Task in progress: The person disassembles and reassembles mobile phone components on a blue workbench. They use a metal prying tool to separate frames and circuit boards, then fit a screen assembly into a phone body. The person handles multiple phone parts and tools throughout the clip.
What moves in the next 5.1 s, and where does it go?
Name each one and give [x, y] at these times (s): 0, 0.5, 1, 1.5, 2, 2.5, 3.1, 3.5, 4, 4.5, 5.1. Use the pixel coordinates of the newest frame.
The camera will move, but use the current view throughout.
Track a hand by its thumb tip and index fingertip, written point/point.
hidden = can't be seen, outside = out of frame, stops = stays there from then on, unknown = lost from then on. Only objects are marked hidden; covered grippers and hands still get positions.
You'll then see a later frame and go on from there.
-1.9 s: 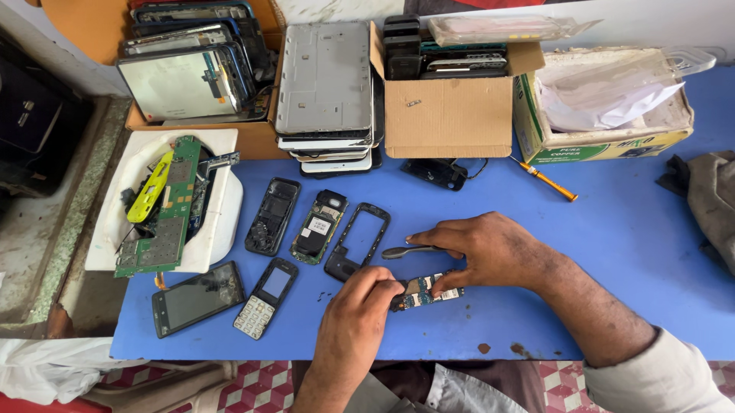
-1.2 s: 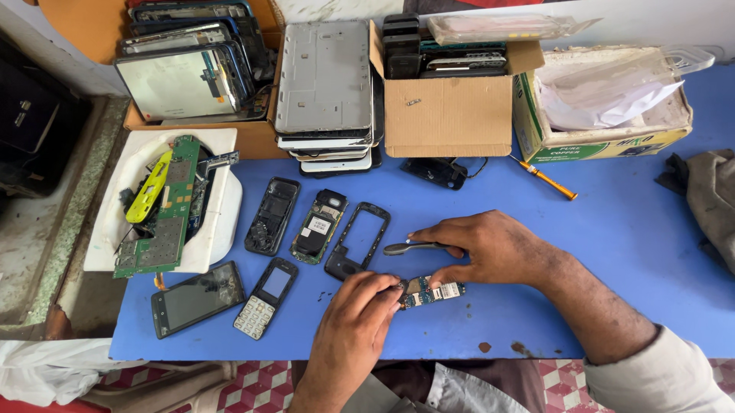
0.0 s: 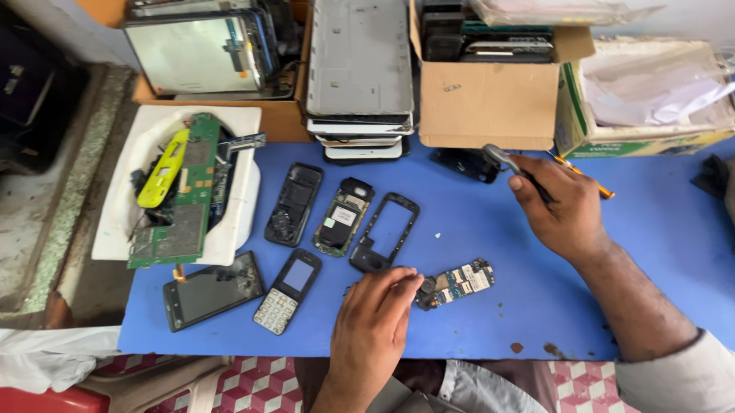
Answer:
grey and black toothbrush-shaped tool: [516, 170] [461, 237] stops
left hand: [411, 297]/[417, 276] [423, 295]/[423, 277] [424, 283]/[412, 282] [408, 273]/[406, 261] [422, 291]/[424, 281] [420, 294]/[426, 286] [408, 293]/[419, 270] [426, 291]/[425, 281] [426, 292]/[424, 273] stops
right hand: [513, 178]/[513, 159] [477, 291]/[452, 226] [475, 292]/[449, 226] stops

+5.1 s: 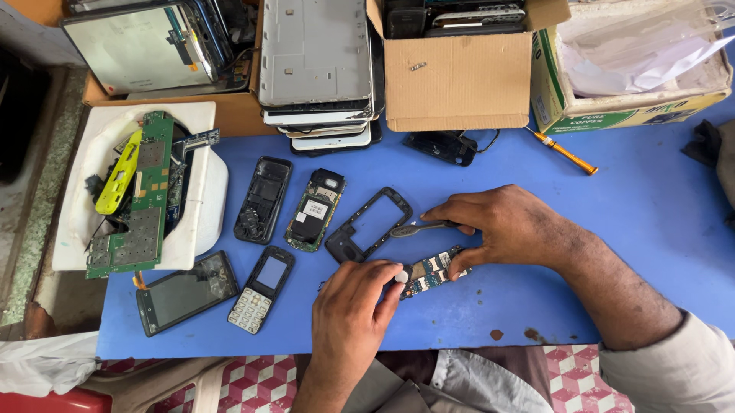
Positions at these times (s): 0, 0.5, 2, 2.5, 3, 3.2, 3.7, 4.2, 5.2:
grey and black toothbrush-shaped tool: [432, 225] [432, 225] [478, 171] [471, 177] [462, 216] [443, 246] [451, 219] [440, 256] [443, 227]
black hollow phone frame: [369, 226] [369, 226] [369, 226] [369, 226] [369, 226] [369, 226] [369, 226] [375, 249] [406, 181]
left hand: [402, 285]/[395, 265] [401, 283]/[397, 262] [337, 286]/[328, 281] [325, 249]/[301, 224] [320, 249]/[293, 223] [320, 250]/[288, 221] [316, 249]/[288, 221] [313, 249]/[289, 223] [316, 250]/[295, 229]
right hand: [452, 282]/[421, 216] [450, 284]/[421, 216] [469, 183]/[473, 159] [466, 194]/[461, 165] [453, 248]/[443, 203] [440, 273]/[430, 232] [448, 232]/[439, 204] [443, 265]/[427, 242] [446, 238]/[434, 211]

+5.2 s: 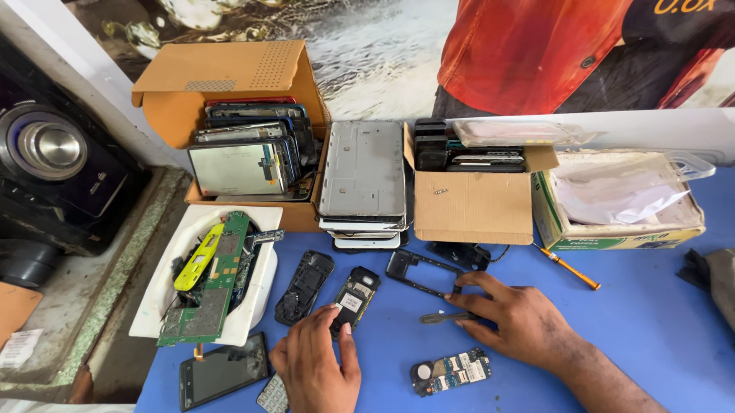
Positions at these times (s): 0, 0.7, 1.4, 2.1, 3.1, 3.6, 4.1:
grey and black toothbrush-shaped tool: [457, 317] [456, 360] [463, 307] [463, 304] [493, 274] [482, 285] [480, 291]
blue phone circuit board with round speaker: [450, 373] [450, 373] [451, 310] [441, 301] [441, 295] stops
left hand: [346, 328]/[332, 306] [352, 329]/[327, 308] [353, 334]/[322, 305] [358, 334]/[330, 302] [358, 331]/[339, 309] [357, 332]/[351, 317] [359, 334]/[353, 321]
right hand: [460, 327]/[450, 302] [468, 392]/[461, 355] [465, 324]/[465, 291] [455, 317]/[458, 287] [489, 281]/[489, 268] [480, 294]/[475, 279] [479, 299]/[473, 282]

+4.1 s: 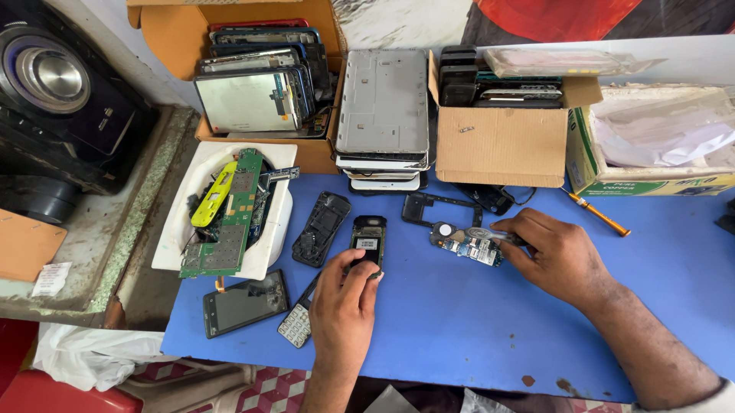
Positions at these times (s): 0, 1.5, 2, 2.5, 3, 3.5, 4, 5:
grey and black toothbrush-shaped tool: [505, 237] [537, 242] [499, 261] [502, 263] [500, 267] [498, 261] [499, 261] [496, 236]
green phone board with screen and white label: [366, 247] [479, 254] [463, 257] [460, 256] [459, 262] [461, 265] [461, 264] [447, 259]
left hand: [377, 278]/[371, 264] [467, 300]/[440, 265] [458, 294]/[442, 261] [452, 292]/[440, 257] [457, 294]/[453, 271] [458, 293]/[455, 268] [459, 297]/[453, 268] [446, 285]/[440, 269]
right hand: [503, 246]/[498, 228] [492, 263]/[497, 258] [475, 297]/[472, 245] [481, 297]/[462, 239] [484, 300]/[461, 247] [475, 291]/[465, 256] [473, 294]/[462, 253] [504, 251]/[472, 223]

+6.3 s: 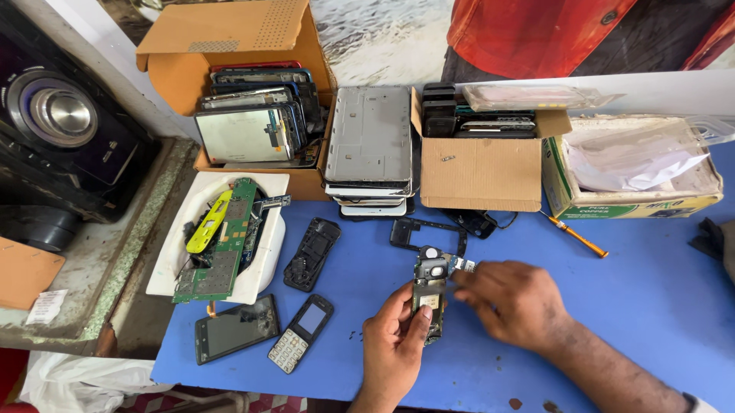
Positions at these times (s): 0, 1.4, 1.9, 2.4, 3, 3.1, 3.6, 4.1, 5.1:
grey and black toothbrush-shaped tool: [455, 286] [460, 302] [485, 282] [474, 300] [470, 277] [455, 305] [468, 290] [445, 320] [438, 323]
green phone board with screen and white label: [428, 301] [419, 295] [416, 302] [429, 304] [409, 303] [405, 304] [411, 312] stops
left hand: [429, 308]/[428, 281] [421, 313]/[421, 287] [423, 320]/[422, 292] [431, 312]/[429, 291] [398, 298]/[416, 288] [397, 299]/[414, 285] [409, 310]/[413, 289] [402, 307]/[412, 286] [398, 305]/[428, 283]
right hand: [461, 295]/[460, 278] [470, 305]/[465, 280] [486, 281]/[483, 260] [478, 299]/[473, 274] [473, 284]/[470, 263] [464, 310]/[455, 288] [469, 297]/[461, 276] [452, 324]/[443, 300] [448, 323]/[441, 298]

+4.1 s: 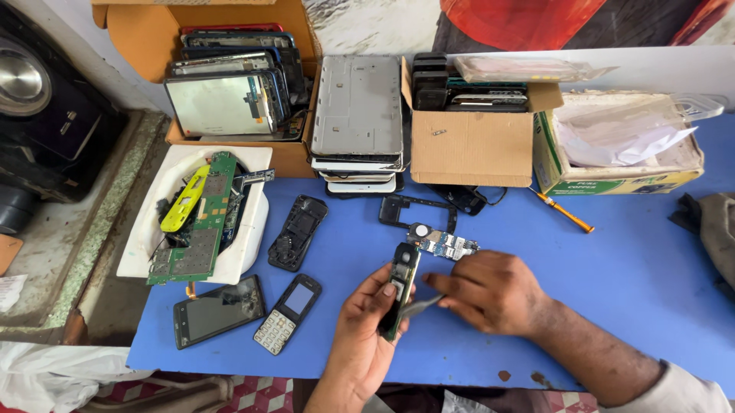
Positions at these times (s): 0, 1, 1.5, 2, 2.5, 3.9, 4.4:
grey and black toothbrush-shaped tool: [435, 299] [429, 302] [435, 293] [462, 261] [442, 291] [434, 275] [425, 284]
green phone board with screen and white label: [397, 291] [401, 291] [405, 299] [421, 305] [418, 299] [389, 286] [393, 282]
left hand: [392, 287]/[401, 266] [388, 286]/[418, 263] [380, 298]/[424, 280] [390, 286]/[441, 300] [383, 297]/[435, 291] [359, 286]/[394, 261] [369, 286]/[405, 263]
right hand: [442, 303]/[434, 279] [439, 302]/[431, 277] [442, 298]/[432, 261] [467, 273]/[430, 256] [458, 299]/[428, 296] [451, 285]/[414, 275] [449, 292]/[409, 283]

